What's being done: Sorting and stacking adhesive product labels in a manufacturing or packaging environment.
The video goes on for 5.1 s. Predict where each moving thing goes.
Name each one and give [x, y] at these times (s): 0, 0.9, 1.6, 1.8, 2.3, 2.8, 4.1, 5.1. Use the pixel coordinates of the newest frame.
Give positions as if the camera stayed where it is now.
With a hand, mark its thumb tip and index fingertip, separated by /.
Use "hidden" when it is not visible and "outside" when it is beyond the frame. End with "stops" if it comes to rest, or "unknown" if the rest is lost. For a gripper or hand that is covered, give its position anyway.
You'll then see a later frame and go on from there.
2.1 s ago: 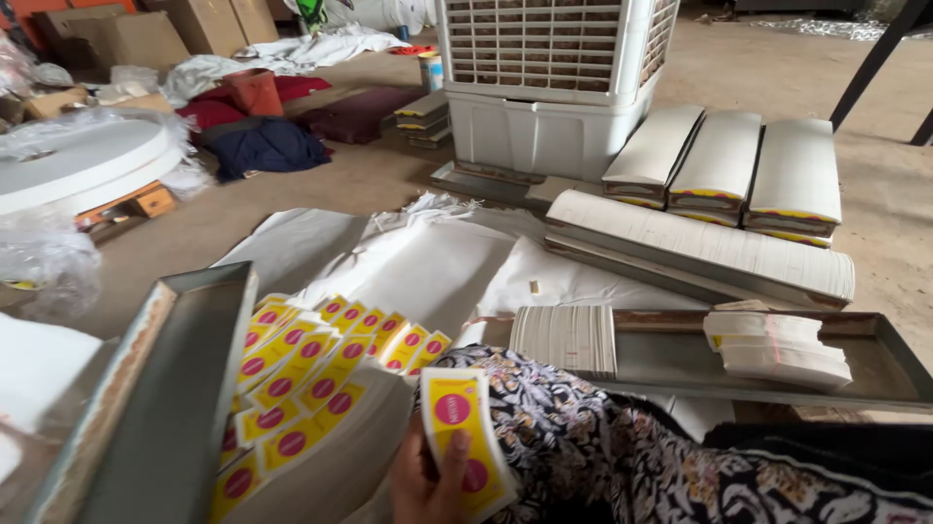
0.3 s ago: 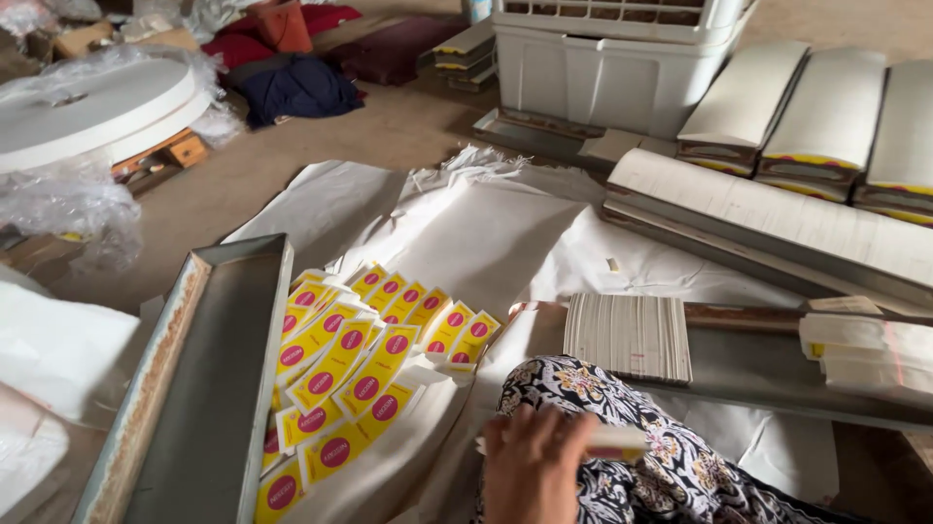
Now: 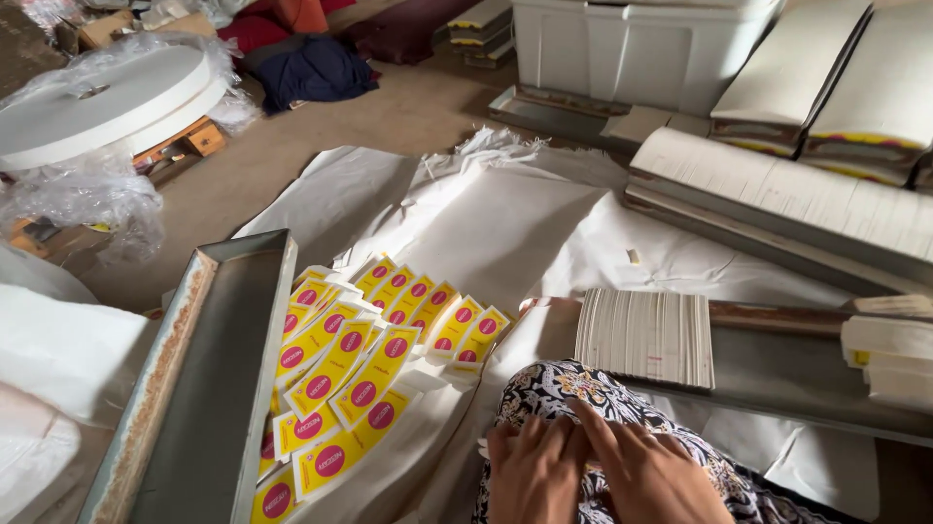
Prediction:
stack of yellow and pink labels: hidden hidden [590, 410] [547, 413] [540, 427] [608, 365] [698, 322] [698, 323]
left hand: [599, 468]/[586, 431] [535, 362]/[524, 327] [547, 367]/[541, 352] [499, 363]/[504, 343] [437, 417]/[466, 356] [581, 358]/[592, 336] [698, 369]/[688, 298] [697, 365]/[717, 298]
right hand: [617, 469]/[587, 396] [584, 427]/[567, 382] [581, 423]/[580, 359] [583, 429]/[578, 386] [588, 448]/[573, 403] [639, 386]/[629, 357] [712, 302]/[715, 307] [704, 314]/[693, 309]

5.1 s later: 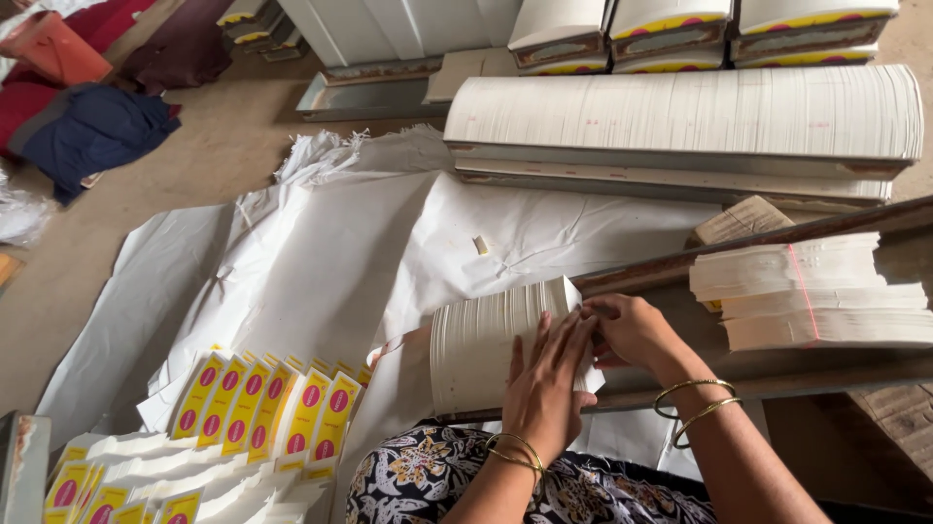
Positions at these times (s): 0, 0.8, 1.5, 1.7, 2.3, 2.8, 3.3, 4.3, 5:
left hand: [589, 397]/[585, 313] [568, 385]/[545, 324] [322, 380]/[351, 369] [320, 376]/[347, 363] [301, 358]/[317, 359] [300, 368]/[312, 358] [301, 361]/[311, 357] [293, 351]/[316, 350] [270, 332]/[275, 305]
right hand: [592, 312]/[583, 306] [598, 305]/[609, 286] [454, 410]/[445, 388] [356, 399]/[371, 359] [308, 395]/[331, 391] [322, 387]/[339, 382] [311, 387]/[324, 380] [309, 387]/[327, 378] [317, 392]/[321, 371]

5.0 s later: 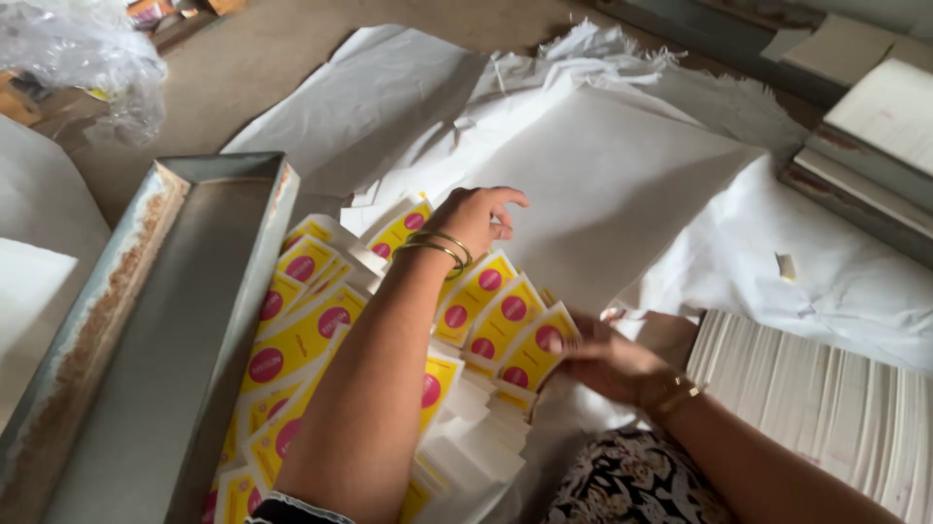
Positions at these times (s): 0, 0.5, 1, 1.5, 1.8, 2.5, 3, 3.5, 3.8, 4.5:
stack of yellow and pink labels: [534, 352] [522, 346] [517, 339] [534, 336] [551, 329] outside outside outside outside outside
left hand: [507, 233]/[525, 206] [520, 228]/[524, 207] [520, 222]/[518, 200] [514, 227]/[501, 207] [510, 226]/[500, 207] outside/[814, 487] outside outside outside/[614, 488] outside
right hand: [554, 335]/[535, 304] [517, 350]/[523, 326] [499, 283]/[536, 295] [514, 285]/[552, 297] [564, 266]/[589, 278] [832, 431]/[875, 460] outside outside outside outside

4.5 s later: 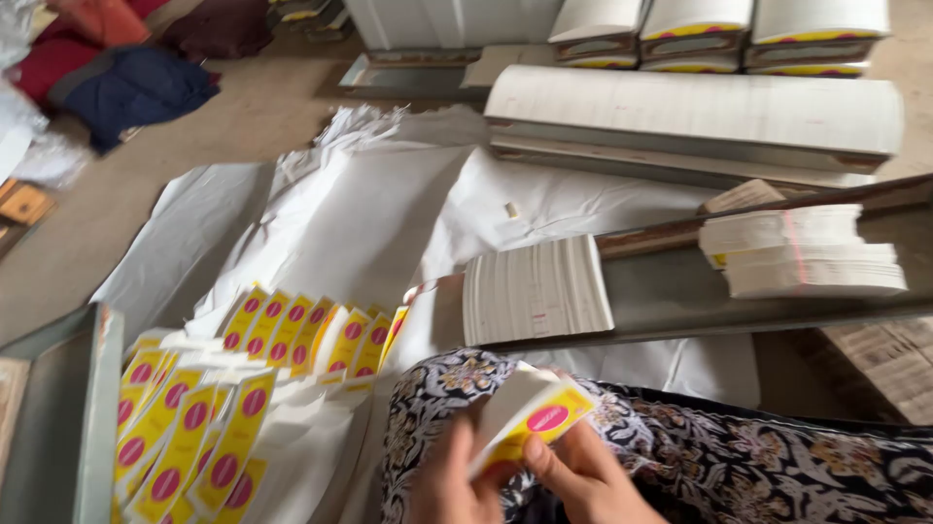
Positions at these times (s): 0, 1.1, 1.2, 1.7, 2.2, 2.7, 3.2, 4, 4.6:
stack of yellow and pink labels: [528, 422] [441, 436] [443, 437] [456, 442] [441, 441] [403, 432] [416, 438] [629, 265] [595, 278]
left hand: [498, 460]/[469, 401] [343, 472]/[333, 410] [404, 421]/[379, 366] [420, 398]/[417, 369] [391, 454]/[405, 417] [284, 478]/[330, 404] [399, 451]/[374, 409] [569, 232]/[553, 197] [590, 296]/[566, 250]
right hand: [546, 433]/[535, 384] [466, 457]/[457, 404] [469, 454]/[455, 409] [472, 412]/[441, 372] [451, 465]/[447, 404] [436, 459]/[426, 397] [438, 459]/[434, 407] [614, 266]/[633, 261] [590, 258]/[601, 260]

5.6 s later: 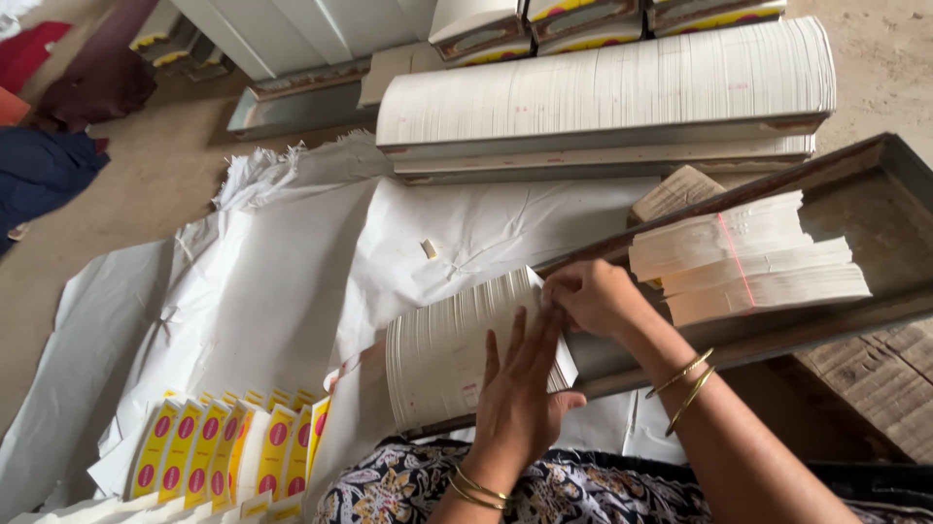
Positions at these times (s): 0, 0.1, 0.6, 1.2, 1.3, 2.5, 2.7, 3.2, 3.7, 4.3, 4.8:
stack of yellow and pink labels: hidden hidden hidden [276, 463] [276, 463] [280, 453] [276, 455] [298, 451] [279, 457] [307, 447] [289, 454]
left hand: [577, 391]/[544, 305] [575, 391]/[541, 304] [573, 354]/[519, 293] [536, 345]/[524, 307] [402, 328]/[409, 318] [294, 437]/[313, 409] [293, 430]/[304, 410] [268, 375]/[280, 354] [284, 396]/[304, 363] [278, 384]/[299, 351] [273, 374]/[284, 340]
right hand: [551, 286]/[549, 294] [547, 291]/[546, 297] [557, 297]/[560, 287] [578, 309]/[573, 293] [576, 300]/[579, 272] [300, 371]/[291, 357] [269, 383]/[266, 344] [296, 431]/[317, 415] [279, 443]/[309, 417] [328, 428]/[348, 400] [312, 427]/[315, 403]

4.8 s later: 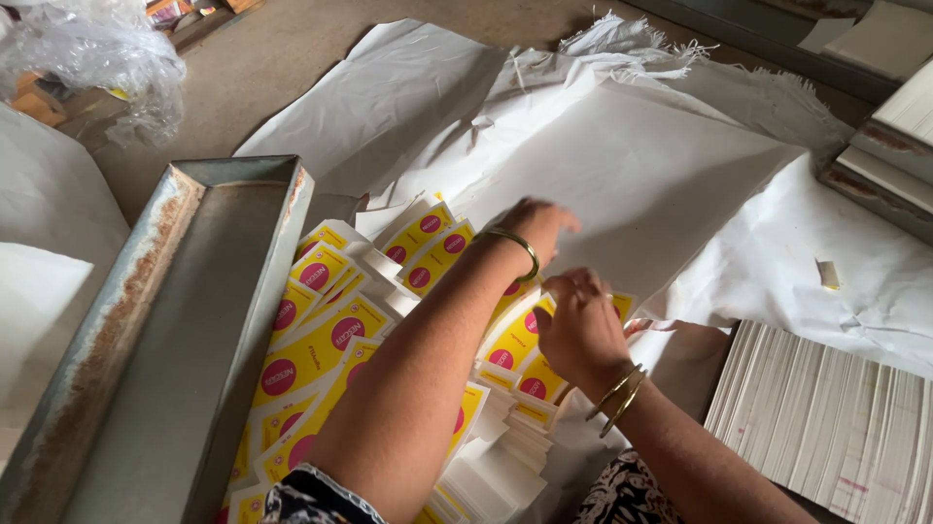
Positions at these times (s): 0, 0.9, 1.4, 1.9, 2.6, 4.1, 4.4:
stack of yellow and pink labels: [525, 349] [564, 365] [539, 357] [531, 350] [532, 351] outside outside
left hand: [543, 257]/[571, 232] outside outside [486, 476]/[452, 407] [480, 471]/[455, 405] outside outside
right hand: [539, 333]/[550, 311] [523, 362]/[531, 362] [502, 374]/[518, 368] [499, 371]/[516, 367] [489, 370]/[522, 372] outside outside

